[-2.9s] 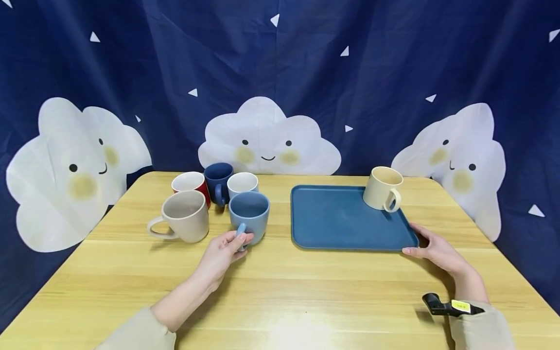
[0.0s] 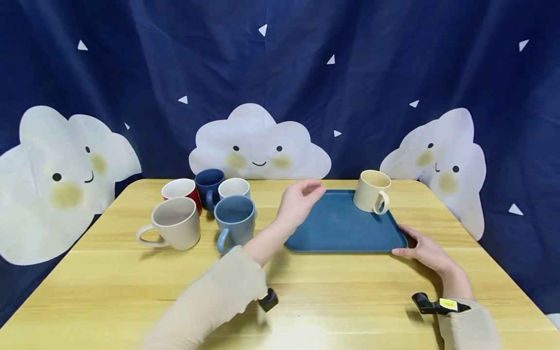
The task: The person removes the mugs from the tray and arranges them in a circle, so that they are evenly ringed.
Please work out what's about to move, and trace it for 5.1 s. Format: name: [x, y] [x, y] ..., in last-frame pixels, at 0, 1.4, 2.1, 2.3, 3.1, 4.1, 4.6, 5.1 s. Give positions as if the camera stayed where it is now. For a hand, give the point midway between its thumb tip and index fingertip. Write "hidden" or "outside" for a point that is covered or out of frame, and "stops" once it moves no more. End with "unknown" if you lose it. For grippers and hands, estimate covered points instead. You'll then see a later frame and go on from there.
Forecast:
pale yellow mug: [372, 192] [372, 192] [375, 196] [376, 197] [381, 200] [319, 205] [255, 205] [195, 219]
left hand: [323, 186] [391, 207] [382, 213] [380, 216] [378, 211] [308, 223] [240, 230] [179, 248]

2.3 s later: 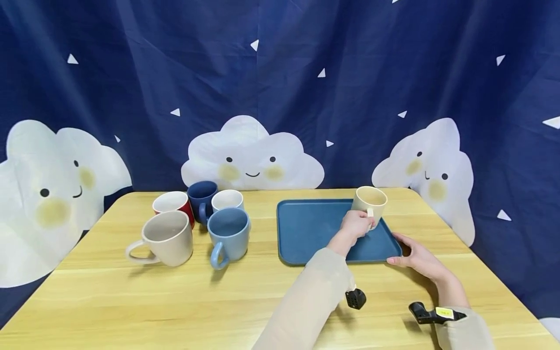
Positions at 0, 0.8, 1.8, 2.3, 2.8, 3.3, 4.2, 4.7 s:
pale yellow mug: [369, 205] [375, 208] [314, 215] [250, 217] [188, 233] [181, 247] [192, 259] [191, 256]
left hand: [374, 224] [372, 219] [303, 234] [235, 243] [171, 264] [166, 273] [177, 275] [176, 275]

